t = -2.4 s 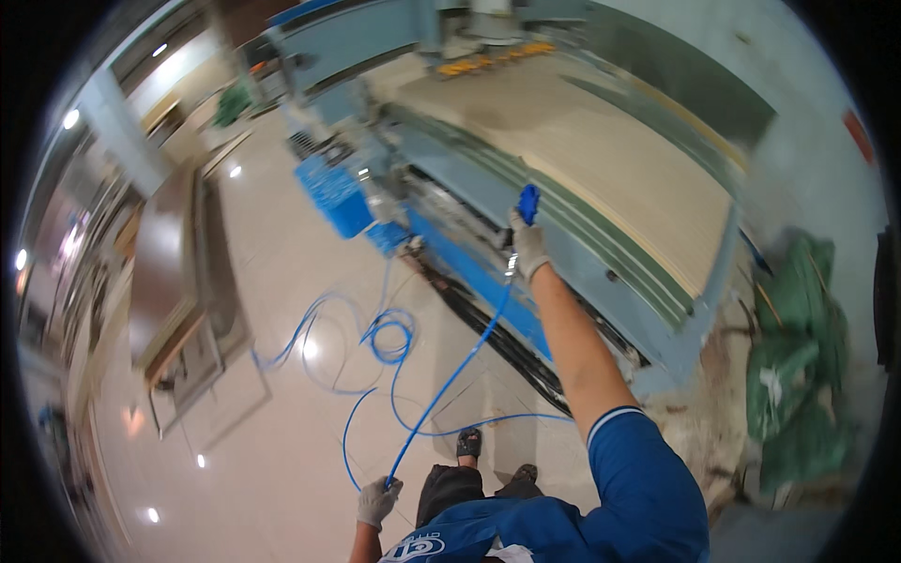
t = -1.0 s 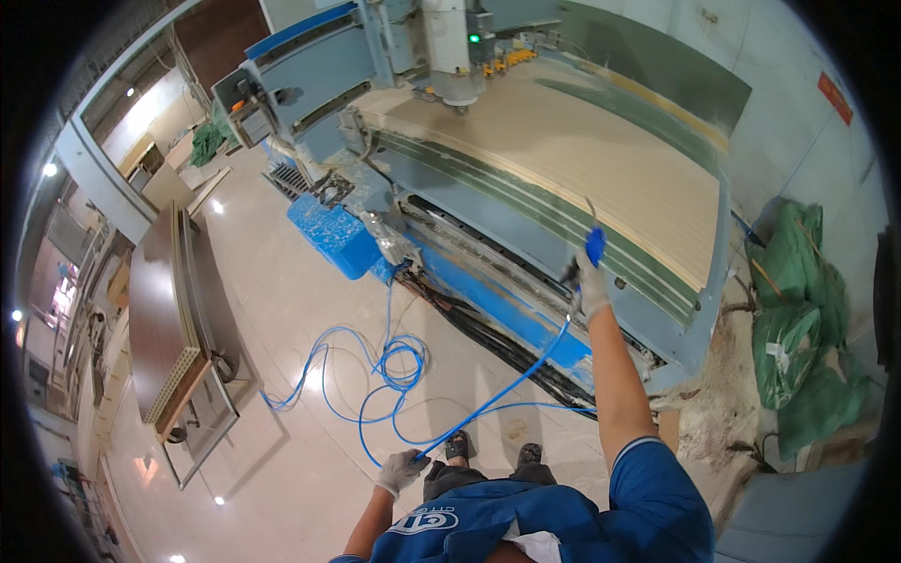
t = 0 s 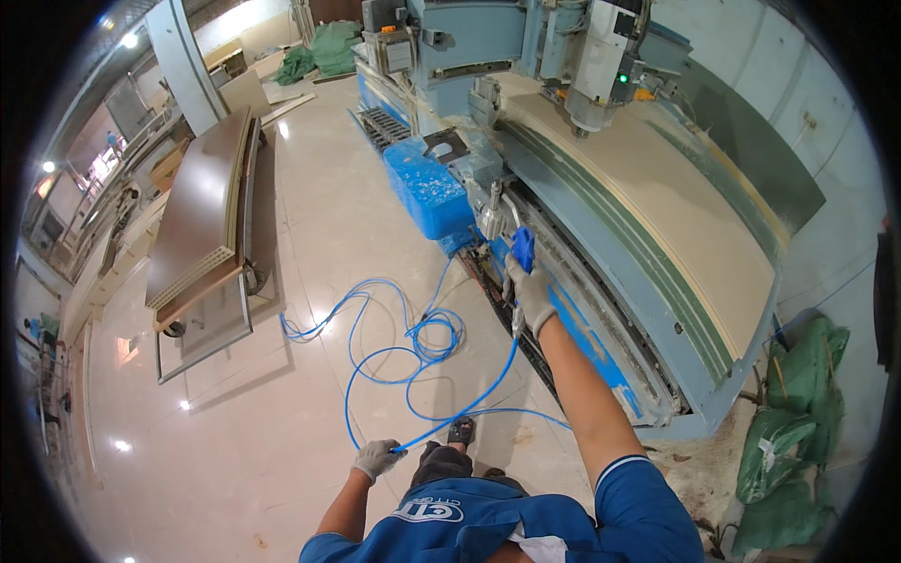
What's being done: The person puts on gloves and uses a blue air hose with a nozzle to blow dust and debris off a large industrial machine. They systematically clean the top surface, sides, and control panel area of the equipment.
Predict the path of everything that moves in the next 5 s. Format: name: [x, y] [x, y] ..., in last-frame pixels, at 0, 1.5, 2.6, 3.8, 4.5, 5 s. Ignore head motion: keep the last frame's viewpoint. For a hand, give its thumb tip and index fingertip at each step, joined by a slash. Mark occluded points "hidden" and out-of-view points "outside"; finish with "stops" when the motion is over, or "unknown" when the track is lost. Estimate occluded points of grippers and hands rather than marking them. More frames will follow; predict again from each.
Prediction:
blue air blow gun: [522, 251] [595, 383] [541, 354] [543, 453] [529, 467] [527, 470]
long blue air hose: [477, 403] [446, 460] [422, 457] [416, 459] [398, 461] [397, 459]
left hand: [406, 452]/[399, 451] [330, 491]/[325, 490] [328, 454]/[325, 454] [320, 469]/[316, 473] [311, 463]/[312, 467] [310, 463]/[312, 467]
right hand: [509, 257]/[507, 277] [590, 382]/[570, 384] [546, 362]/[535, 370] [533, 449]/[530, 446] [520, 460]/[514, 460] [516, 462]/[510, 465]

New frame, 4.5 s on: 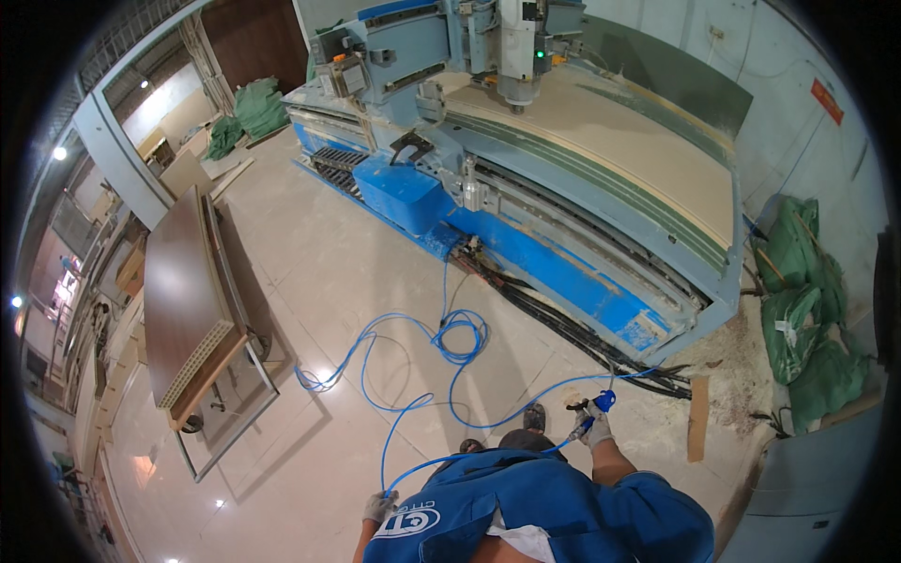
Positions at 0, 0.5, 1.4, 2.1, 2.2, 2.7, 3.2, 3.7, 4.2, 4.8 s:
blue air blow gun: [602, 403] [601, 407] [601, 404] [603, 401] [603, 401] [608, 400] [634, 379] [643, 284] [592, 217] [703, 263]
long blue air hose: [479, 455] [476, 454] [476, 454] [478, 451] [478, 451] [483, 444] [497, 443] [520, 403] [514, 387] [548, 383]
left hand: [396, 492]/[397, 497] [393, 494]/[395, 498] [395, 485]/[394, 495] [396, 482]/[396, 491] [395, 482]/[396, 491] [394, 481]/[392, 490] [406, 481]/[400, 485] [421, 461]/[412, 463] [420, 477]/[410, 477] [422, 473]/[413, 475]
right hand: [591, 400]/[586, 403] [588, 405]/[583, 410] [592, 403]/[582, 409] [596, 398]/[585, 402] [596, 397]/[584, 402] [602, 396]/[588, 398] [623, 374]/[616, 378] [632, 284]/[625, 299] [581, 224]/[583, 243] [694, 257]/[683, 267]

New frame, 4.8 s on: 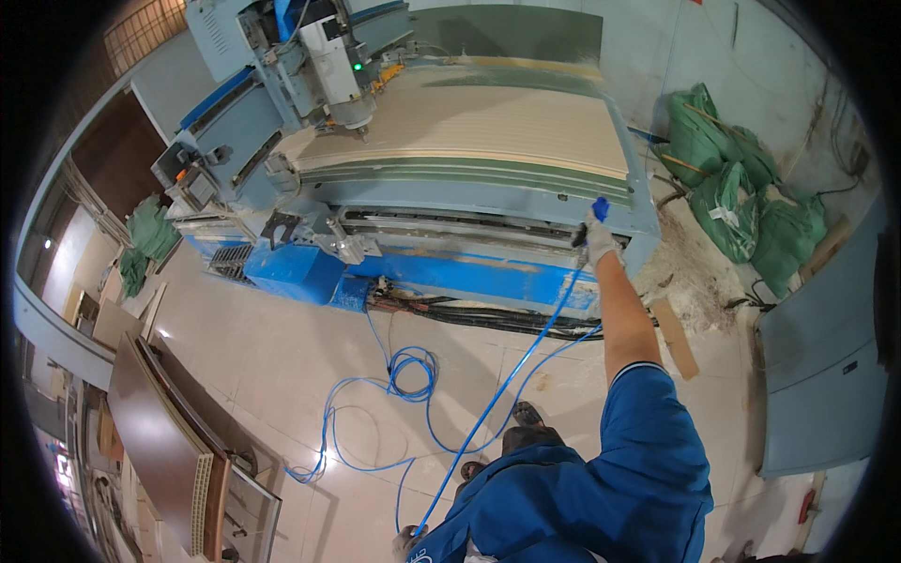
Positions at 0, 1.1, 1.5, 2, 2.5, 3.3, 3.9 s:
blue air blow gun: [600, 210] [665, 211] [649, 192] [648, 187] [644, 190] [651, 177] [571, 164]
long blue air hose: [501, 390] [571, 367] [609, 342] [622, 332] [639, 333] [626, 306] [583, 332]
left hand: [427, 522]/[421, 525] [491, 467]/[477, 471] [564, 437]/[552, 445] [589, 413]/[575, 422] [599, 418]/[586, 426] [604, 403]/[590, 412] [551, 453]/[541, 464]
right hand: [588, 208]/[581, 224] [657, 215]/[655, 222] [646, 196]/[645, 202] [645, 190]/[644, 202] [643, 194]/[646, 205] [643, 181]/[644, 192] [568, 168]/[574, 181]

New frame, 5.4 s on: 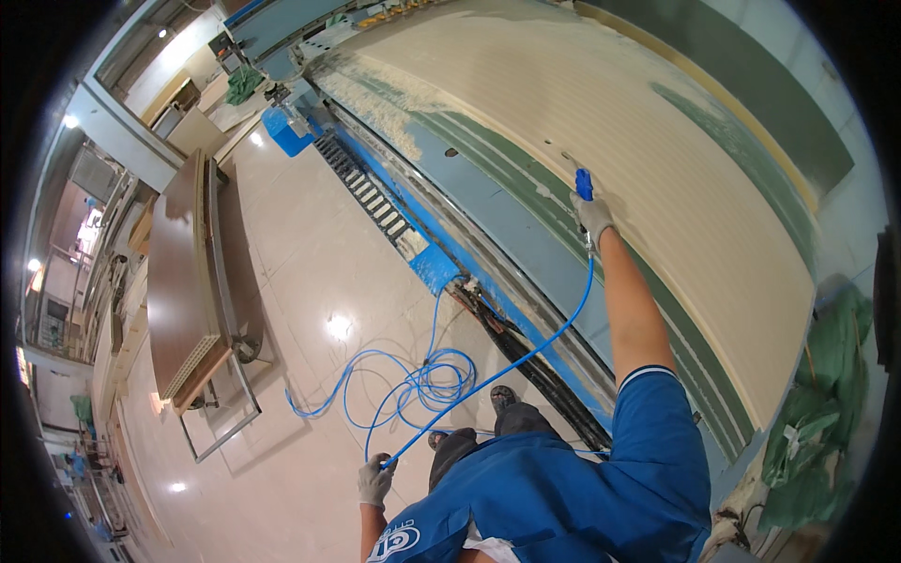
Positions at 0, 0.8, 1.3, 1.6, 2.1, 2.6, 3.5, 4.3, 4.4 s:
blue air blow gun: [583, 184] [711, 210] [494, 240] [411, 209] [451, 159] [405, 116] [341, 133] [342, 86] [341, 85]
long blue air hose: [500, 374] [536, 346] [438, 393] [368, 364] [359, 301] [336, 253] [299, 251] [307, 206] [307, 205]
left hand: [394, 460]/[388, 460] [389, 443]/[381, 442] [344, 444]/[339, 443] [310, 440]/[309, 441] [294, 389]/[293, 389] [276, 337]/[277, 341] [239, 305]/[241, 309] [252, 289]/[255, 290] [253, 289]/[256, 290]
right hand: [573, 192]/[575, 212] [697, 206]/[690, 223] [484, 246]/[487, 267] [400, 212]/[402, 232] [440, 158]/[436, 175] [395, 119]/[395, 135] [333, 138]/[334, 149] [335, 93]/[337, 106] [334, 91]/[336, 104]

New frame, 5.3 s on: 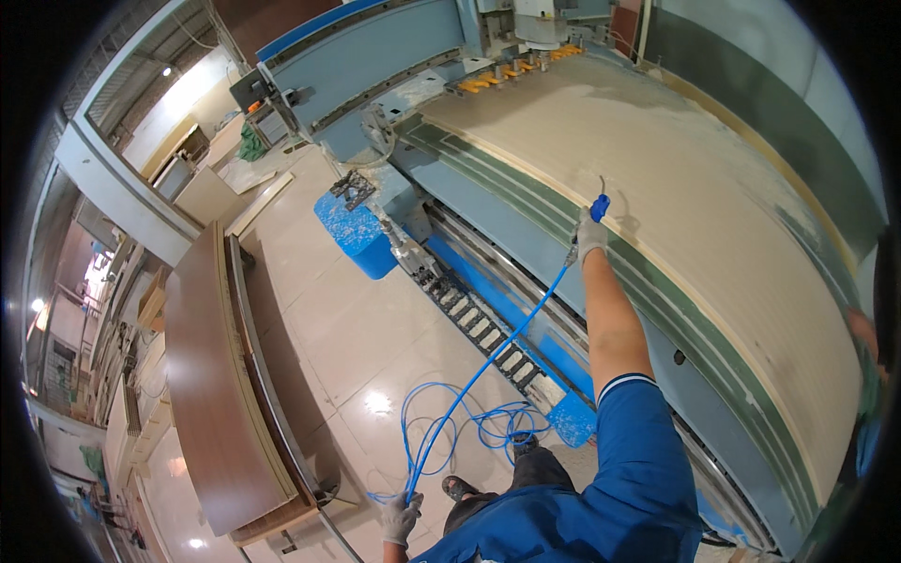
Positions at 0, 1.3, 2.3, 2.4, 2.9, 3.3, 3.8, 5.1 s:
blue air blow gun: [598, 208] [469, 245] [705, 282] [711, 281] [646, 300] [573, 261] [513, 209] [485, 178]
long blue air hose: [489, 365] [482, 407] [544, 400] [546, 398] [541, 445] [519, 422] [478, 398] [460, 385]
left hand: [418, 499]/[417, 498] [435, 499]/[431, 501] [438, 488]/[430, 486] [437, 488]/[429, 485] [437, 496]/[429, 497] [437, 506]/[431, 509] [434, 520]/[433, 519] [434, 515]/[432, 518]
right hand: [580, 205]/[577, 221] [459, 255]/[468, 275] [689, 275]/[681, 287] [701, 273]/[692, 286] [636, 306]/[633, 321] [562, 270]/[565, 288] [499, 218]/[504, 237] [470, 190]/[477, 214]

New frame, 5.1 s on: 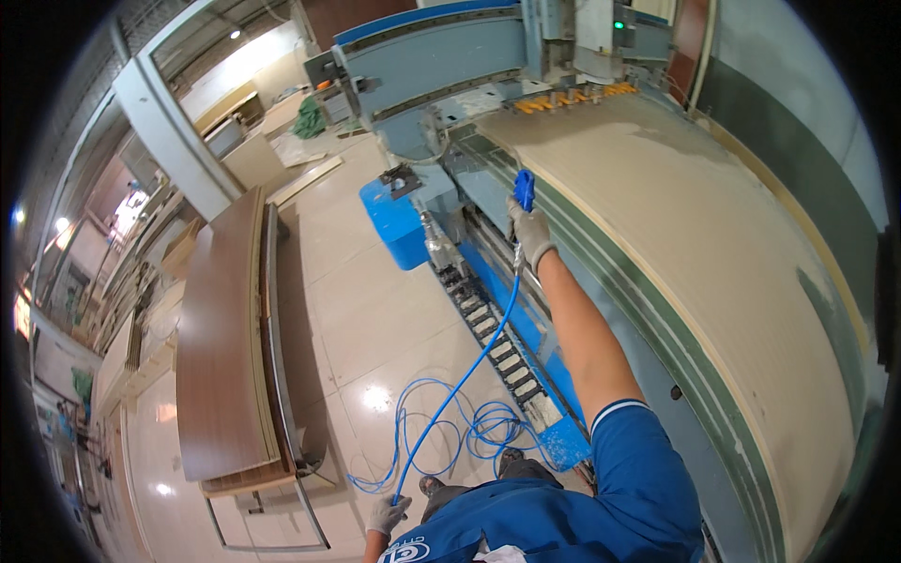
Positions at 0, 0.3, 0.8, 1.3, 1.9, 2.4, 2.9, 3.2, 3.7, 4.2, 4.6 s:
blue air blow gun: [524, 190] [591, 181] [640, 209] [771, 373] [610, 294] [606, 222] [575, 321] [583, 405] [621, 555] [693, 536] outside
long blue air hose: [463, 381] [481, 367] [518, 376] [576, 406] [521, 432] [487, 378] [491, 456] [456, 482] [464, 526] [500, 513] [549, 529]
left hand: [410, 500]/[407, 504] [410, 487]/[405, 488] [416, 477]/[412, 479] [439, 466]/[432, 467] [429, 474]/[422, 474] [409, 492]/[409, 489] [409, 490]/[403, 489] [388, 483]/[383, 476] [368, 498]/[367, 489] [370, 501]/[365, 494] [401, 523]/[397, 514]
right hand: [509, 198]/[511, 221] [575, 182]/[575, 202] [627, 213]/[623, 232] [768, 361]/[760, 366] [598, 298]/[597, 314] [592, 217]/[583, 238] [565, 324]/[562, 343] [570, 405]/[556, 418] [613, 546]/[598, 547] [685, 526]/[670, 529] [740, 558]/[724, 559]

